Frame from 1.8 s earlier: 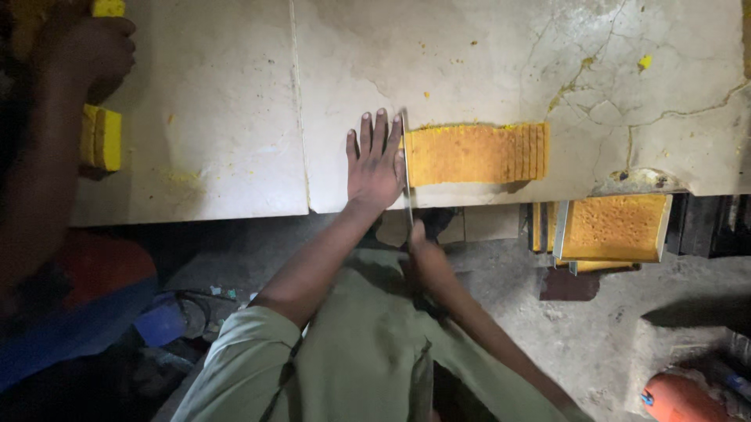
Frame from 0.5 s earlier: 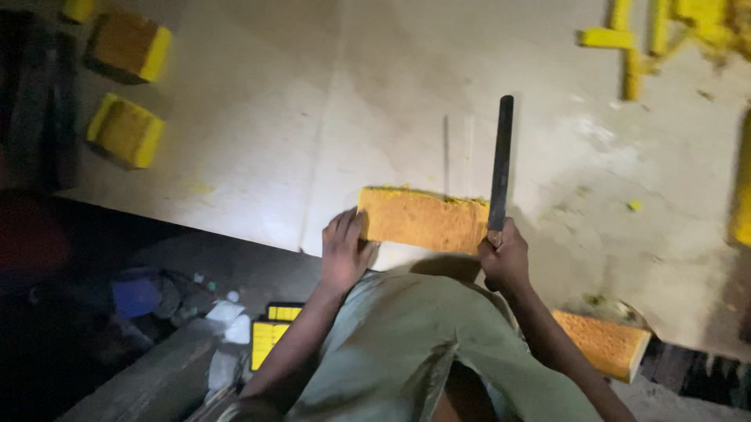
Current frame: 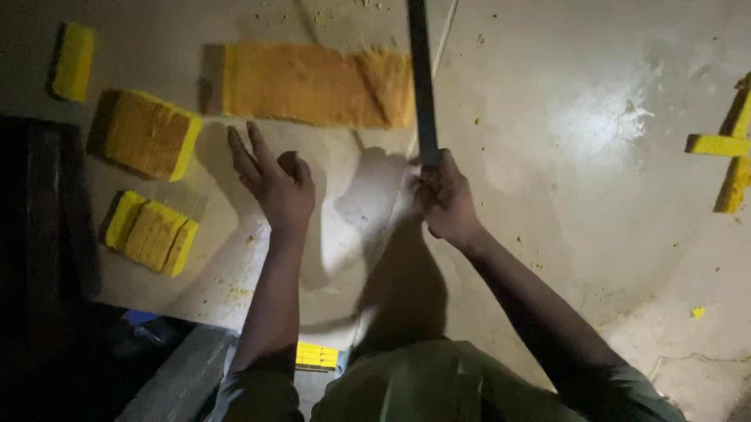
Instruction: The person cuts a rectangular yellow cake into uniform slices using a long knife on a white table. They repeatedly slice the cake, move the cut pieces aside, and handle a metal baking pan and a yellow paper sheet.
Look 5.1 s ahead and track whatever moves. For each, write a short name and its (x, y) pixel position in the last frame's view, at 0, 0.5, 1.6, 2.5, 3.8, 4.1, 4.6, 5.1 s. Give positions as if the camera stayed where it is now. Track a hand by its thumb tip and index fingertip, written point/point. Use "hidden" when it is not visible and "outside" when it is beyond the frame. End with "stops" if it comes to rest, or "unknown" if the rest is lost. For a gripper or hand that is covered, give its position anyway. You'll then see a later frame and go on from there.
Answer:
long knife: (422, 88) (519, 220) hidden (732, 402) (637, 369) (616, 367) (622, 383) (646, 362)
long sliced yellow cake: (317, 86) (304, 46) stops
rectangular yellow cake loaf: hidden outside hidden outside (613, 344) (599, 361) (577, 340) (575, 336)
long ragged yellow cake strip: hidden hidden hidden hidden hidden hidden (602, 308) (719, 242)
left hand: (294, 162)/(249, 130) (380, 211)/(383, 190) outside outside (533, 345)/(554, 296) (544, 343)/(562, 302) (615, 307)/(611, 292) (672, 271)/(713, 247)
right hand: (427, 189)/(424, 159) (550, 285)/(552, 276) outside outside (603, 411)/(607, 405) (577, 412)/(582, 400) outside/(581, 416) (612, 411)/(614, 402)

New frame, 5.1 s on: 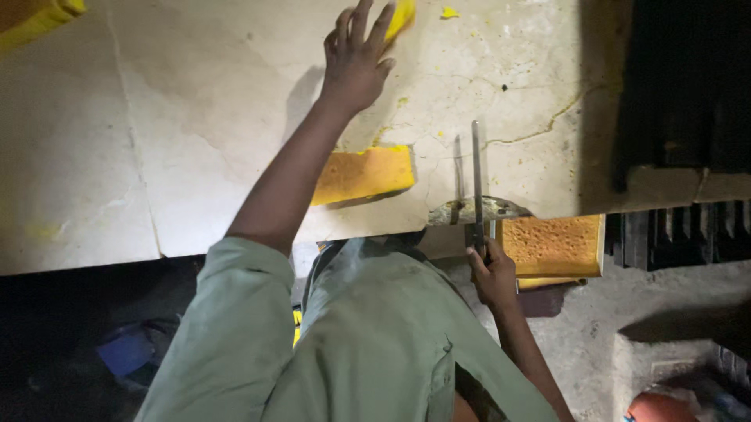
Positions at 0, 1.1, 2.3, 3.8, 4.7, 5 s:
long knife: (478, 188) (312, 152) (364, 149) (378, 161) (316, 145) (314, 141)
rectangular yellow cake loaf: (359, 175) (346, 171) stops
long ragged yellow cake strip: (398, 20) (364, 6) stops
left hand: (389, 69)/(388, 25) (297, 208)/(270, 149) (307, 203)/(289, 144) (341, 172)/(326, 134) (284, 173)/(264, 141) (310, 166)/(287, 129)
right hand: (468, 250)/(474, 243) (320, 227)/(329, 216) (367, 225)/(377, 215) (373, 237)/(388, 216) (324, 220)/(334, 206) (323, 220)/(333, 205)

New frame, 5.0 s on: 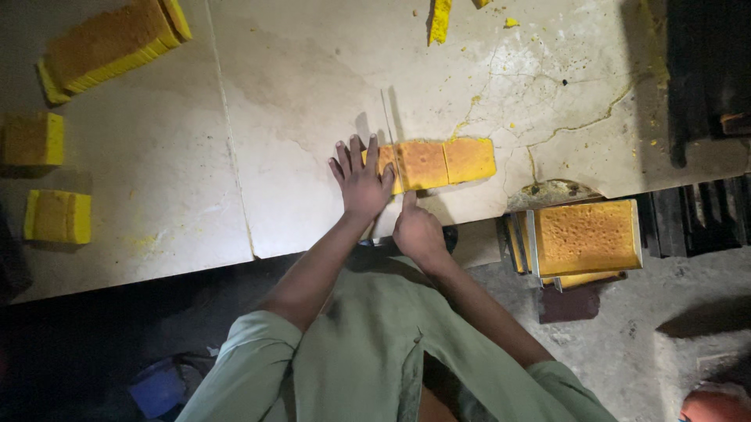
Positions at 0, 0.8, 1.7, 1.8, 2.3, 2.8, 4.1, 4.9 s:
long knife: (393, 143) (411, 210) (528, 164) (542, 168) (500, 183) (468, 136) (497, 157) (470, 214)
square yellow cake piece: hidden hidden (464, 159) (464, 159) (455, 172) (451, 175) (437, 174) (441, 179)
square brown-topped cake piece: hidden hidden (406, 146) (363, 138) stops
left hand: (392, 166)/(372, 133) (398, 170)/(377, 136) (422, 171)/(415, 126) (437, 166)/(417, 120) (449, 200)/(452, 147) (460, 178)/(456, 143) (447, 186)/(427, 153) (460, 180)/(450, 158)
right hand: (403, 216)/(411, 202) (417, 264)/(425, 241) (514, 229)/(526, 224) (527, 232)/(538, 224) (508, 245)/(518, 234) (472, 211)/(482, 201) (501, 222)/(513, 205) (484, 275)/(488, 262)

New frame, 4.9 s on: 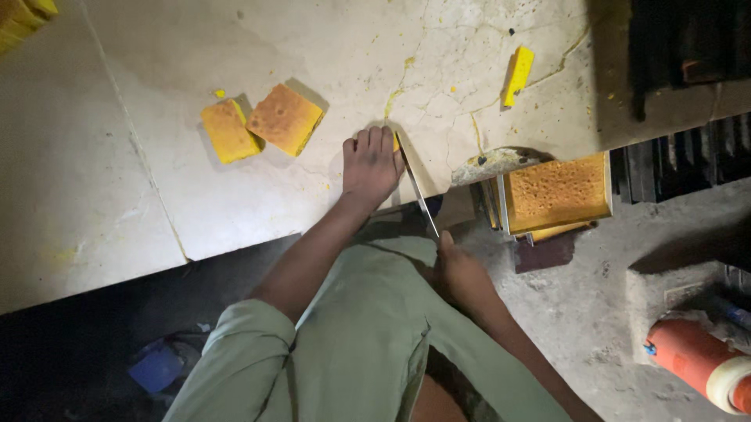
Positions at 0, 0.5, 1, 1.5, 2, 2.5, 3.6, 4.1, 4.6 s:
long knife: (417, 188) (445, 146) (423, 195) (447, 166) (388, 115) (391, 116) (408, 185) (396, 160) (373, 107)
square yellow cake piece: (378, 155) (379, 119) (393, 124) (384, 158) (381, 165) (384, 165) (390, 158) stops
left hand: (399, 153)/(387, 129) (382, 142)/(389, 87) (385, 154)/(410, 103) (384, 185)/(382, 125) (393, 155)/(377, 123) (399, 155)/(381, 122) (392, 158)/(377, 120) (389, 160)/(374, 121) (382, 163)/(367, 123)
right hand: (433, 252)/(437, 237) (449, 222)/(456, 220) (468, 239)/(473, 230) (468, 234)/(471, 218) (407, 195)/(414, 181) (408, 201)/(415, 187) (423, 258)/(429, 220) (420, 235)/(423, 201) (399, 191)/(403, 163)

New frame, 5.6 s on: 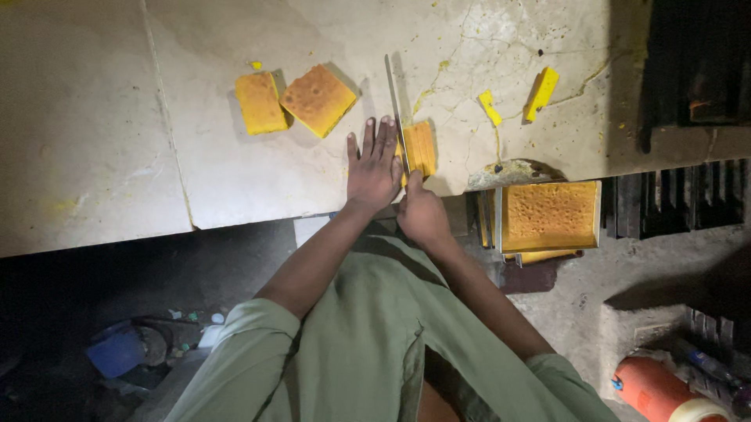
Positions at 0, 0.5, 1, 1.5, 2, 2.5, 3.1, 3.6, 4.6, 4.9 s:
long knife: (397, 117) (416, 201) (440, 138) (488, 162) (410, 165) (381, 115) (392, 138) (465, 171) (402, 116) (418, 196)
square yellow cake piece: (414, 151) (413, 153) (430, 145) stops
square brown-topped cake piece: (318, 100) (318, 100) (318, 100) (324, 93) (356, 154) (355, 152) (362, 151) (358, 151) (382, 151) (386, 150)
left hand: (396, 161)/(389, 123) (399, 165)/(390, 126) (381, 166)/(379, 138) (347, 110)/(334, 59) (367, 161)/(352, 119) (379, 150)/(370, 114) (382, 178)/(381, 153) (364, 142)/(355, 109) (402, 150)/(395, 114) (403, 155)/(396, 117)
right hand: (401, 204)/(414, 183) (427, 271)/(434, 246) (432, 221)/(445, 205) (480, 239)/(493, 222) (431, 234)/(437, 217) (386, 202)/(396, 174) (394, 216)/(405, 204) (454, 248)/(472, 224) (408, 203)/(417, 178) (423, 263)/(432, 234)

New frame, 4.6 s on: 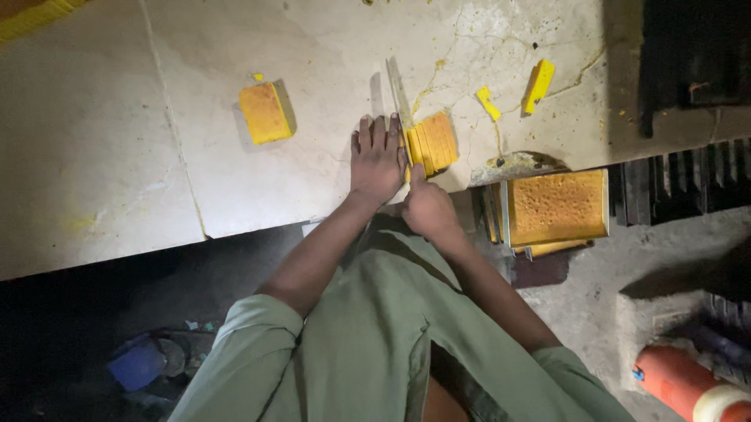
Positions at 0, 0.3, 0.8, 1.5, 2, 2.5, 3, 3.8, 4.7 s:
long knife: (400, 117) (421, 195) (396, 119) (391, 133) (388, 117) (393, 166) (401, 195) (396, 189) (373, 128)
left hand: (402, 151)/(393, 116) (404, 155)/(394, 119) (397, 152)/(388, 119) (394, 154)/(382, 122) (389, 158)/(378, 121) (387, 159)/(376, 123) (385, 162)/(374, 126) (380, 161)/(370, 127) (372, 163)/(363, 131)
right hand: (411, 202)/(418, 177) (430, 261)/(437, 232) (414, 205)/(417, 174) (404, 216)/(412, 188) (398, 202)/(408, 179) (404, 229)/(411, 204) (396, 271)/(411, 231) (398, 270)/(413, 229) (382, 219)/(395, 184)

